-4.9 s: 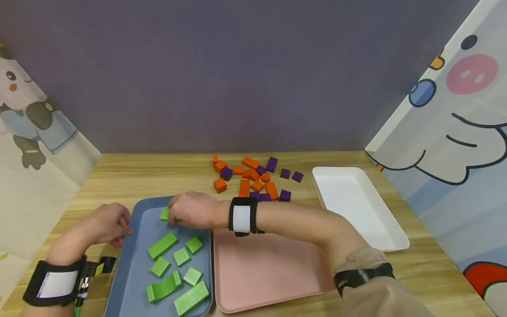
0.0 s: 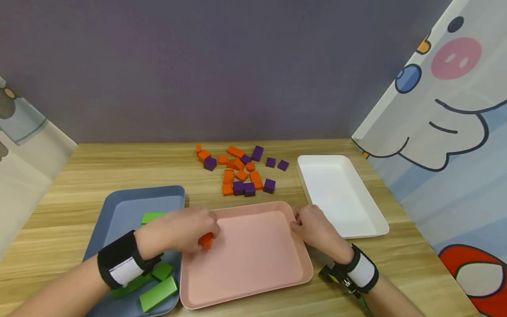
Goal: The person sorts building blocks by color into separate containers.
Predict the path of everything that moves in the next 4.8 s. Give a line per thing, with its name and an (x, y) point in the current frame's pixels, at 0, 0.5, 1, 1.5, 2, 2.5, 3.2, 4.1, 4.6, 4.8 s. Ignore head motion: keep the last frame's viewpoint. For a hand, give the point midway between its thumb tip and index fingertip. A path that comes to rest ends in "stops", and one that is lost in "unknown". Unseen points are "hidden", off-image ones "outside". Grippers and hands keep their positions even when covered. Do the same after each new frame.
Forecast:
orange cube: (206, 240) (198, 247) (192, 249) stops
small orange block: (198, 148) (198, 148) (198, 148) (198, 148) (197, 151) (200, 165) (204, 191) (216, 251) (216, 245) (214, 244)
left hand: (206, 245) (192, 252) (210, 206) (197, 155) (201, 156) (188, 159) (207, 199) (214, 252) (213, 246) (216, 245)

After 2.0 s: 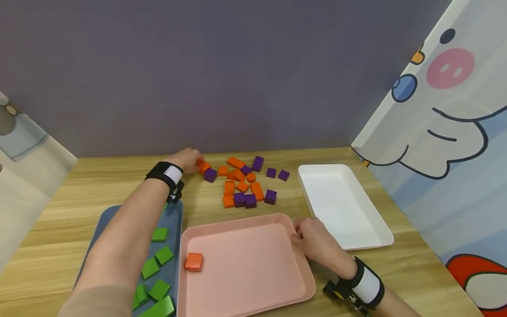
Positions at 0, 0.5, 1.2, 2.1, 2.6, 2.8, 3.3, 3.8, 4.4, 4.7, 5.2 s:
small orange block: (198, 162) (200, 176) (205, 202) (218, 263) (218, 258) stops
orange cube: (204, 167) (204, 167) (204, 167) (204, 167) (204, 167) (204, 167) (204, 167) (205, 168) (201, 173) (199, 175) (221, 197)
left hand: (202, 167) (189, 170) (208, 210) (216, 265) (214, 259) (217, 258) (216, 194) (210, 172) (203, 177) (201, 179) (226, 206)

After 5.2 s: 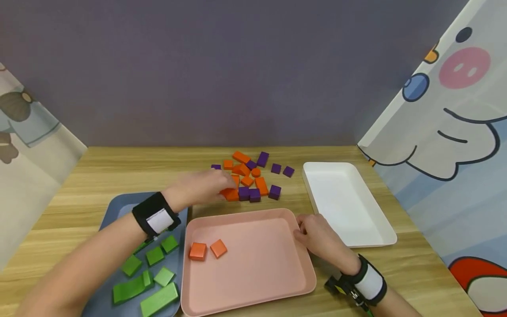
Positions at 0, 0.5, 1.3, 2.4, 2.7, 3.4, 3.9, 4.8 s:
orange cube: (226, 191) (239, 239) (231, 261) (232, 255) stops
orange cube: (233, 196) (233, 196) (233, 196) (233, 196) (233, 194) (224, 197) (214, 249) (206, 281)
left hand: (230, 200) (236, 239) (231, 262) (236, 198) (235, 198) (226, 204) (214, 253) (204, 281)

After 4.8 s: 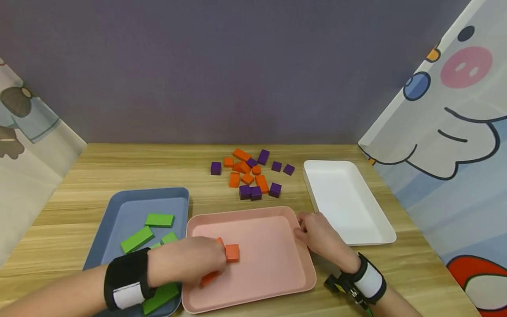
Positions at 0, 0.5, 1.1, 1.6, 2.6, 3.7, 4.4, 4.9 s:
orange arch block: (234, 180) (234, 180) (234, 180) (235, 180) (229, 176) (246, 280) (235, 288) (230, 283)
left hand: (205, 278) (214, 272) (234, 199) (241, 183) (232, 182) (240, 282) (241, 294) (246, 203)

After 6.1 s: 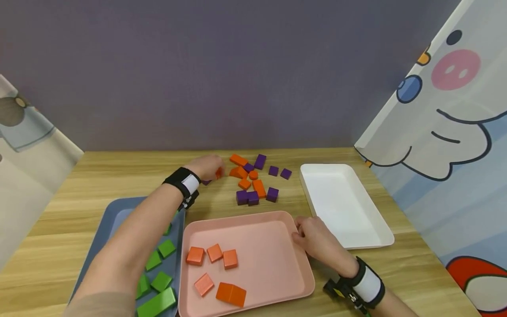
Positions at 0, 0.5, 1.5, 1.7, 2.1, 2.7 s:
small orange block: (219, 173) (236, 179) (252, 275) (252, 278) (250, 270) (250, 270)
left hand: (220, 178) (240, 188) (253, 276) (253, 280) (254, 269) (253, 181)

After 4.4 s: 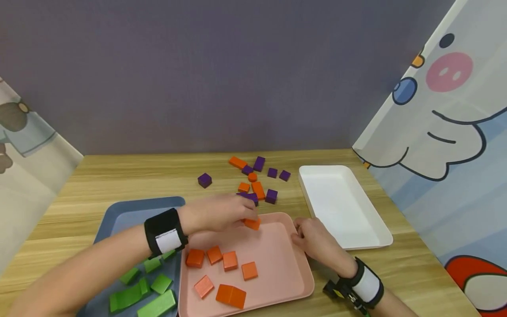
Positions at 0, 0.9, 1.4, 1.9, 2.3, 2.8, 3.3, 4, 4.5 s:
orange triangular block: (251, 224) (241, 251) (238, 247) (238, 247) (238, 247) (238, 247) (238, 247) hidden hidden
small orange block: (244, 188) (244, 188) (244, 188) (244, 188) (242, 188) (234, 187) (244, 194) (262, 254) (260, 259)
left hand: (253, 226) (243, 250) (248, 219) (243, 187) (245, 191) (237, 192) (249, 201) (261, 255) (264, 261)

